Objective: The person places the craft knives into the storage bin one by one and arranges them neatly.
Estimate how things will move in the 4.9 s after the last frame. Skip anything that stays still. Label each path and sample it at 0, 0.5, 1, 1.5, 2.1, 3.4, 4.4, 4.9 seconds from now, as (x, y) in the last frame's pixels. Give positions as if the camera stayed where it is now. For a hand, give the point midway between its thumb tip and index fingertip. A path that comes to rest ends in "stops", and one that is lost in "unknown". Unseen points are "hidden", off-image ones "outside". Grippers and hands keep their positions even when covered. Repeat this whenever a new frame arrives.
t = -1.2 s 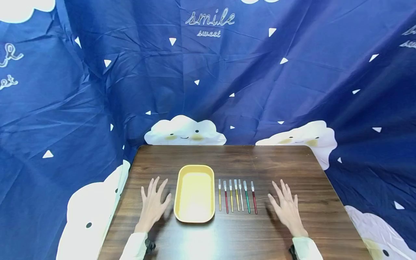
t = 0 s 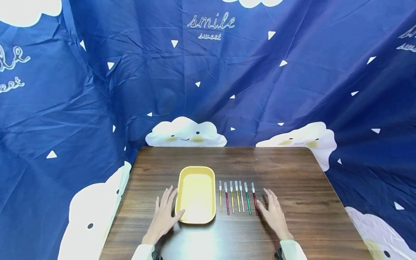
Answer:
red craft knife: (255, 199) (255, 199) (255, 199) (256, 198) (253, 197) (209, 196) (186, 201) (184, 203)
left hand: (186, 199) (191, 207) unknown
right hand: (266, 194) (264, 199) (262, 202) (262, 203) (258, 203) (214, 198) (191, 203) (190, 205)

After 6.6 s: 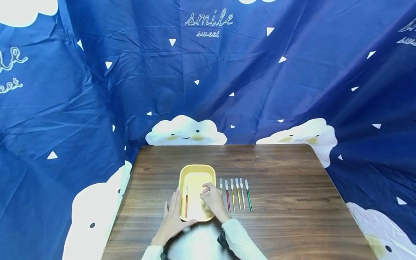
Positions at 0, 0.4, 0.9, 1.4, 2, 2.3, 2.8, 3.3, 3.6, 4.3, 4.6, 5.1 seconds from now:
green craft knife: (248, 195) (248, 195) (248, 195) (248, 195) (248, 195) (248, 195) (248, 195) (245, 193) (238, 191) (213, 192) (203, 194) (194, 199)
right hand: (207, 191) (224, 187) (245, 189) (253, 191) (255, 193) (254, 195) (253, 193) (250, 191) (243, 189) (219, 189) (209, 191) (199, 197)

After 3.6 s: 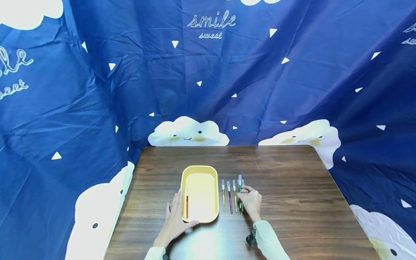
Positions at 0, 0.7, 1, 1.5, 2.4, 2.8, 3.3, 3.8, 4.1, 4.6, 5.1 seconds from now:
green craft knife: (240, 192) (215, 193) (205, 195) (196, 200) (192, 204) stops
right hand: (245, 190) (221, 190) (211, 192) (201, 198) (197, 201) (196, 202) (197, 199) (203, 192) (209, 188) (224, 188) (236, 190)

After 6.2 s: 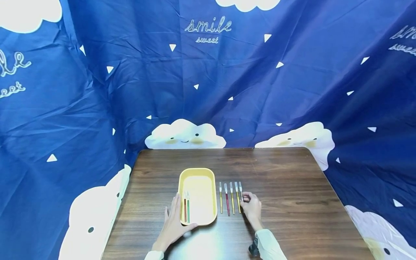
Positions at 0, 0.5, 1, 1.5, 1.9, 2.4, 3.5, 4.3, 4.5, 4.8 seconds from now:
silver craft knife: (242, 197) (242, 197) (242, 197) (243, 198) (244, 197) (236, 194) (211, 194) (199, 198) (197, 199) (193, 202)
right hand: (246, 197) (247, 200) (248, 200) (247, 200) (248, 199) (241, 195) (218, 195) (205, 199) (203, 200) (199, 202)

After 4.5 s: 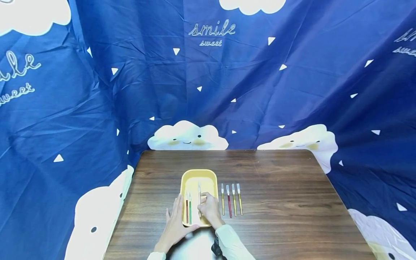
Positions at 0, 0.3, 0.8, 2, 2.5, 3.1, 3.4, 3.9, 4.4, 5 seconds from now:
silver craft knife: (200, 200) (195, 203) (194, 206) stops
right hand: (205, 201) (201, 203) (199, 206) (199, 206) (204, 198) (219, 194) (226, 195) (236, 198) (244, 200) (245, 202)

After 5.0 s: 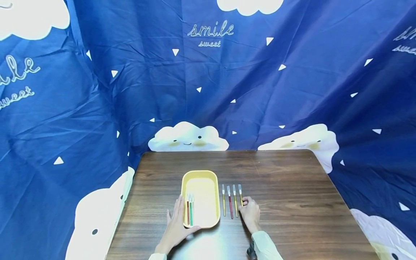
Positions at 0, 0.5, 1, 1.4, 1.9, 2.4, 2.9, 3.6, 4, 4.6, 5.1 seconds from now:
gold craft knife: (241, 200) (243, 200) (243, 199) (243, 200) (244, 200) (234, 197) (221, 196) (207, 200) (203, 202) (199, 206) (197, 207)
right hand: (246, 203) (248, 204) (248, 204) (248, 204) (247, 203) (239, 200) (226, 200) (212, 202) (208, 203) (204, 207) (203, 209)

